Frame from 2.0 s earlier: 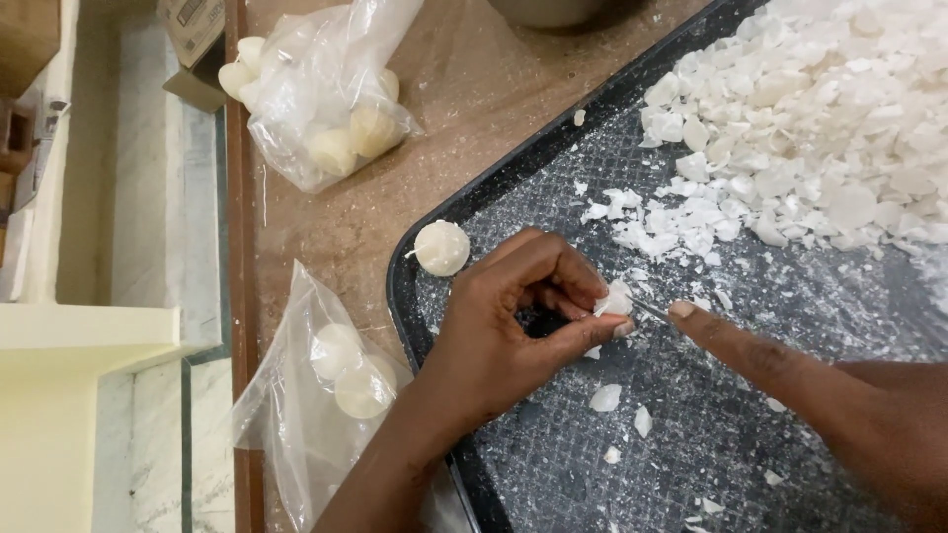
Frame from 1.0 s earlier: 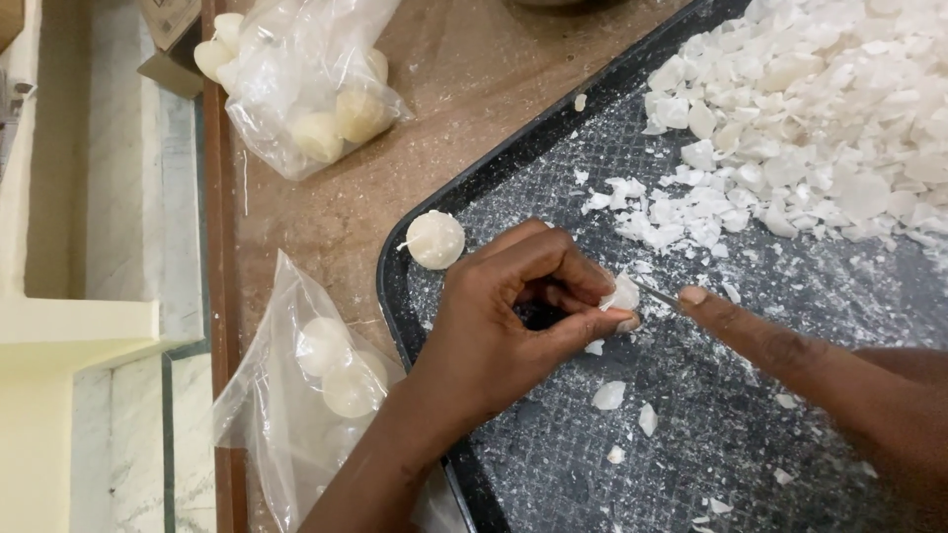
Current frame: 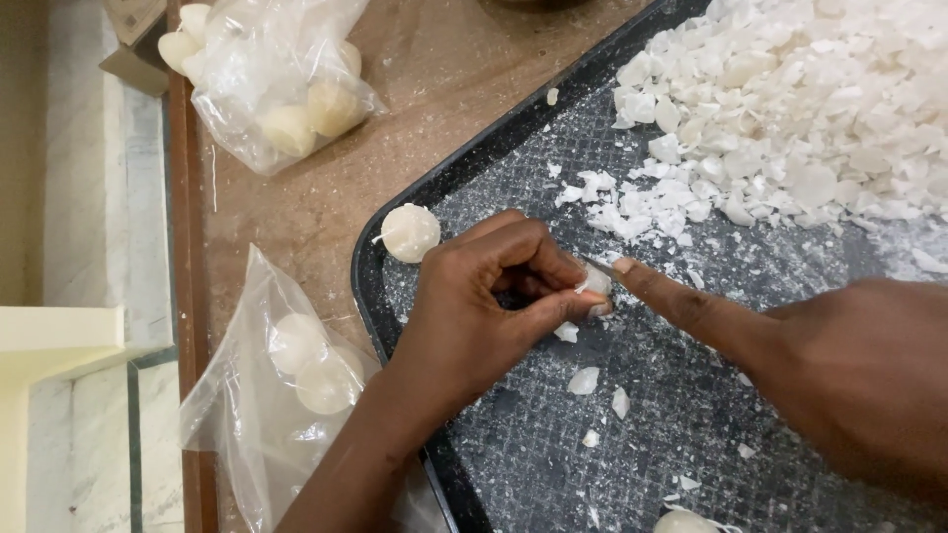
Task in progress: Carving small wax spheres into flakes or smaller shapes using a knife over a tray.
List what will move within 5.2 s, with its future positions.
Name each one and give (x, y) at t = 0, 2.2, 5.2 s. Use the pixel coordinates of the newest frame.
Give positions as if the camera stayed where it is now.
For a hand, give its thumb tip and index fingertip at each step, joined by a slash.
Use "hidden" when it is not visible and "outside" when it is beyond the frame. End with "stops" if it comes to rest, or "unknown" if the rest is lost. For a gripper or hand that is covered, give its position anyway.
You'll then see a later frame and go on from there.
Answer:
small knife: (609, 271) (629, 277) (638, 254)
left hand: (599, 305)/(573, 295) (596, 309)/(587, 286) (619, 301)/(593, 294)
right hand: (756, 370)/(655, 288) (768, 367)/(681, 293) (781, 334)/(672, 266)

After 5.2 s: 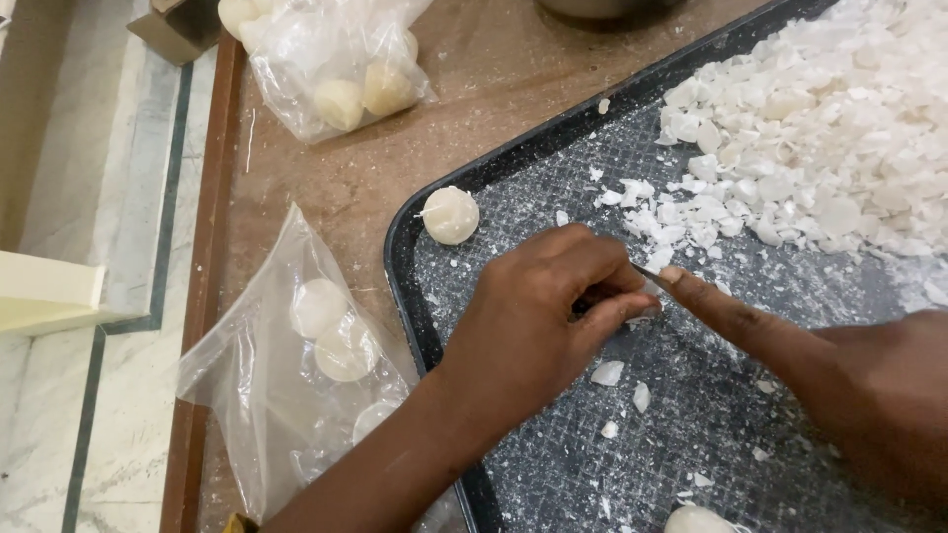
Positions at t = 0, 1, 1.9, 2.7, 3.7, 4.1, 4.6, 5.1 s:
small white wax chunk: (647, 290) (637, 279) (623, 281) (626, 279) (624, 288) (622, 294) (623, 288) (617, 276)
left hand: (655, 309)/(629, 300) (643, 305)/(618, 287) (630, 298)/(622, 276) (616, 305)/(621, 275) (625, 314)/(606, 300) (630, 321)/(610, 291) (639, 307)/(617, 293) (633, 300)/(607, 254)
right hand: (782, 372)/(688, 294) (804, 384)/(707, 301) (767, 363)/(681, 269) (780, 365)/(707, 279) (795, 371)/(705, 286) (778, 371)/(697, 290) (779, 378)/(696, 293) (784, 388)/(702, 296)

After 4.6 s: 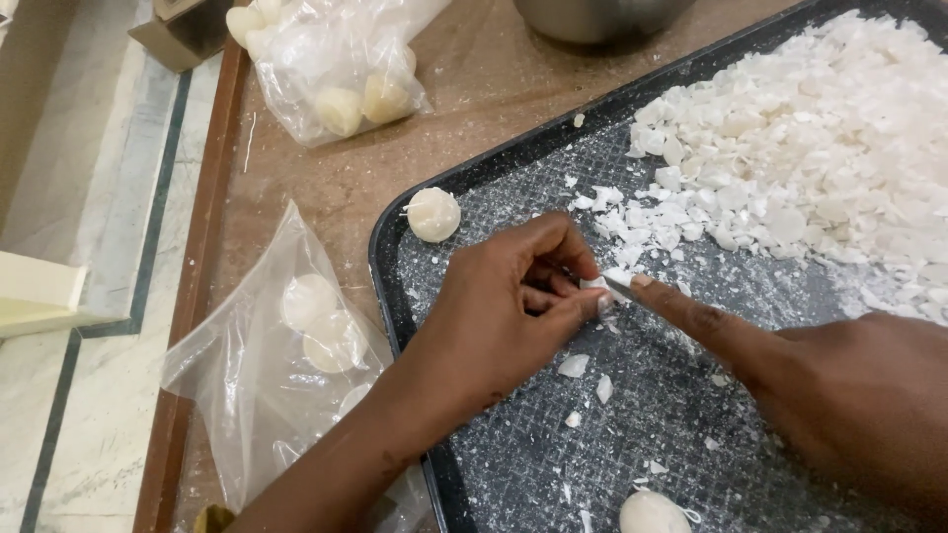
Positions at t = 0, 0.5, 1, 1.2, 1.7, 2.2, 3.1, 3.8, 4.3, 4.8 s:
small white wax chunk: (595, 287) (590, 276) (590, 280) (590, 281) (587, 282) (593, 281) (584, 277) (590, 257) (603, 291) (606, 286)
small knife: (627, 292) (628, 289) (627, 284) (621, 282) (610, 276) (654, 247) (633, 293) (641, 262) (640, 276) (633, 275)
left hand: (609, 305)/(589, 292) (605, 299)/(582, 255) (604, 300)/(582, 263) (604, 301)/(584, 265) (598, 297)/(579, 265) (588, 303)/(588, 261) (584, 301)/(603, 255) (604, 279)/(596, 255) (615, 317)/(601, 277) (621, 314)/(586, 306)
right hand: (739, 380)/(666, 301) (744, 390)/(672, 303) (746, 391)/(666, 301) (745, 378)/(659, 290) (746, 401)/(647, 308) (789, 359)/(690, 270) (771, 396)/(675, 308) (777, 373)/(687, 283) (783, 384)/(681, 298) (756, 386)/(676, 295)

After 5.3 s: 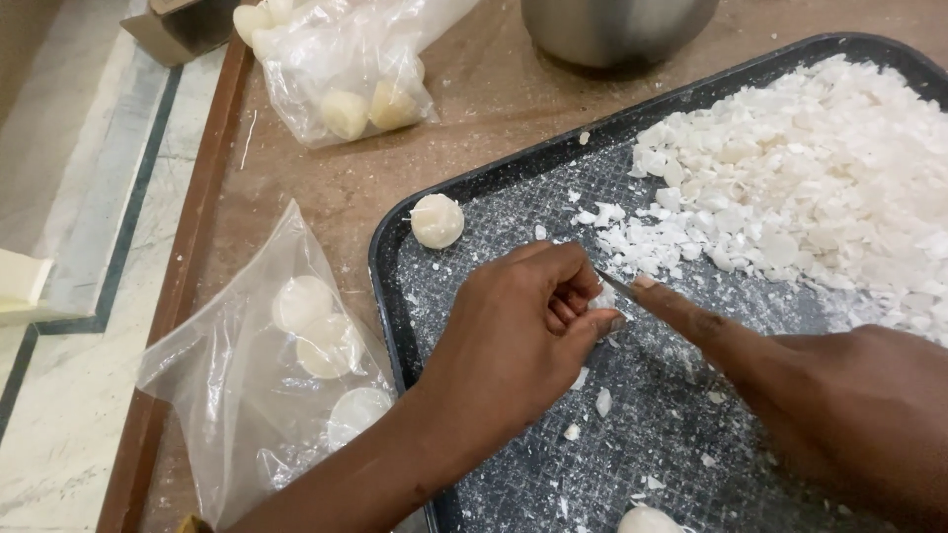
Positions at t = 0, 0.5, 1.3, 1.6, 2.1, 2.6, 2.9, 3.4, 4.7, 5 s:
small knife: (625, 289) (614, 293) (633, 283) (658, 262) (621, 308) (627, 302) (620, 292) (623, 290) (635, 299) (625, 297)
left hand: (615, 324)/(586, 323) (607, 324)/(584, 320) (612, 324)/(590, 314) (601, 316)/(603, 275) (592, 311)/(595, 285) (590, 310)/(584, 291) (588, 311)/(581, 298) stops
right hand: (753, 402)/(671, 308) (728, 397)/(654, 305) (758, 400)/(666, 292) (786, 361)/(695, 285) (748, 426)/(666, 331) (754, 410)/(669, 329) (740, 407)/(656, 316) (724, 372)/(659, 295) (763, 381)/(674, 320) (751, 394)/(660, 318)

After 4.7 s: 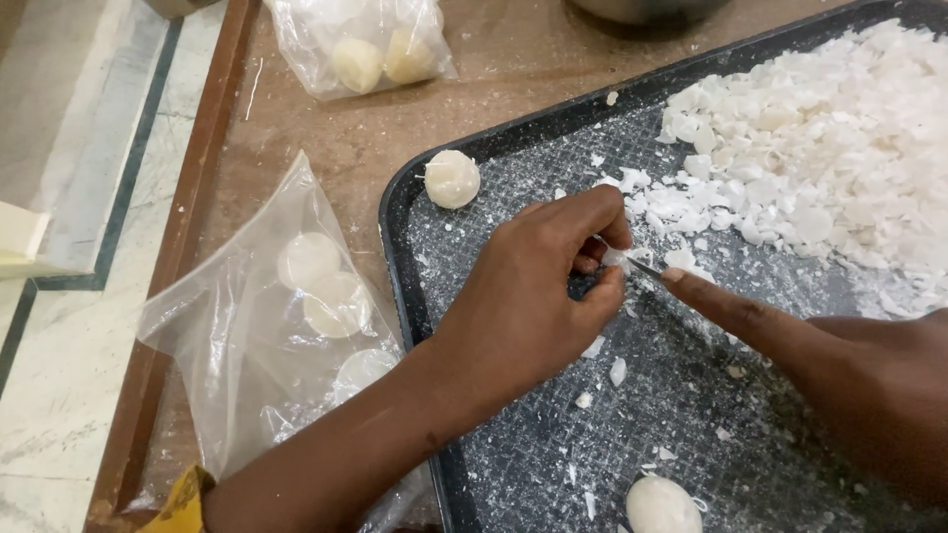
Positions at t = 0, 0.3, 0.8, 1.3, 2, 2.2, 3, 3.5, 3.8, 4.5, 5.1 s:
small knife: (655, 274) (646, 271) (640, 265) (652, 260) (637, 262) (635, 265) (650, 258) (661, 282) (649, 259) (640, 265) (655, 264)
left hand: (621, 272)/(611, 259) (615, 276)/(607, 264) (617, 272)/(609, 256) (612, 274)/(598, 260) (617, 279)/(599, 267) (615, 280)/(598, 268) (612, 281)/(597, 269) (616, 281)/(597, 266) (619, 285)/(597, 273) stops
right hand: (784, 361)/(694, 296) (772, 374)/(682, 293) (763, 370)/(675, 289) (773, 360)/(686, 288) (756, 371)/(666, 284) (763, 378)/(668, 285) (784, 376)/(691, 288) (806, 387)/(709, 312) (787, 367)/(689, 285) (763, 375)/(672, 289) (807, 360)/(695, 289)

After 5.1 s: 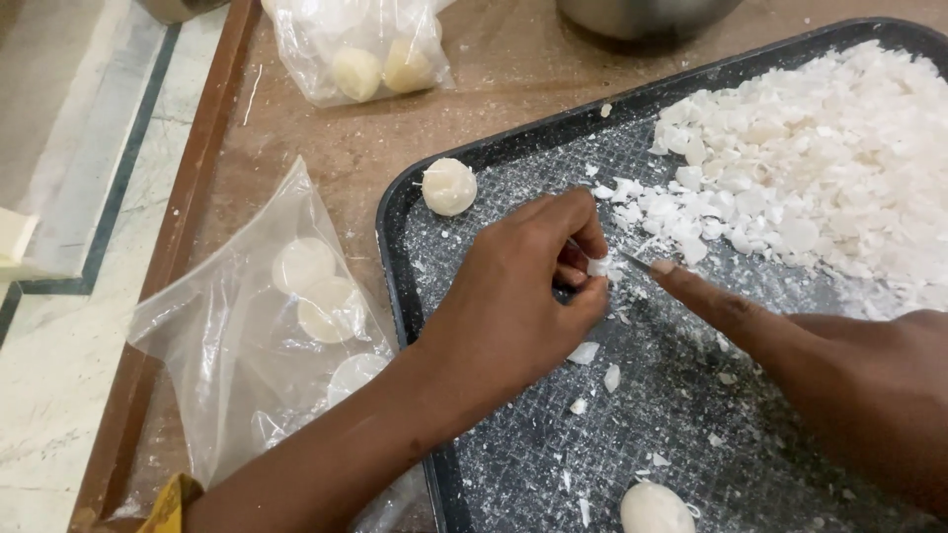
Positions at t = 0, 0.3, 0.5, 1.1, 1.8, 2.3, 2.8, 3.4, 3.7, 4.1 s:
small white wax chunk: (598, 266) (601, 271) (606, 270) (602, 266) (601, 263) (601, 271) (623, 281) stops
small knife: (644, 268) (633, 279) (632, 272) (612, 268) (614, 258) (659, 262) (666, 289) (653, 285) (646, 286) (645, 293)
left hand: (600, 284)/(587, 274) (601, 285)/(589, 278) (610, 285)/(589, 278) (605, 282)/(583, 278) (604, 284)/(583, 278) (584, 288)/(596, 274) (628, 298)/(609, 289) (627, 298)/(609, 297) stops
right hand: (790, 362)/(683, 292) (753, 379)/(667, 295) (764, 367)/(667, 292) (720, 378)/(646, 283) (742, 357)/(661, 273) (783, 373)/(703, 286) (756, 389)/(702, 303) (754, 411)/(691, 303) (731, 397)/(674, 292) (743, 404)/(684, 306)

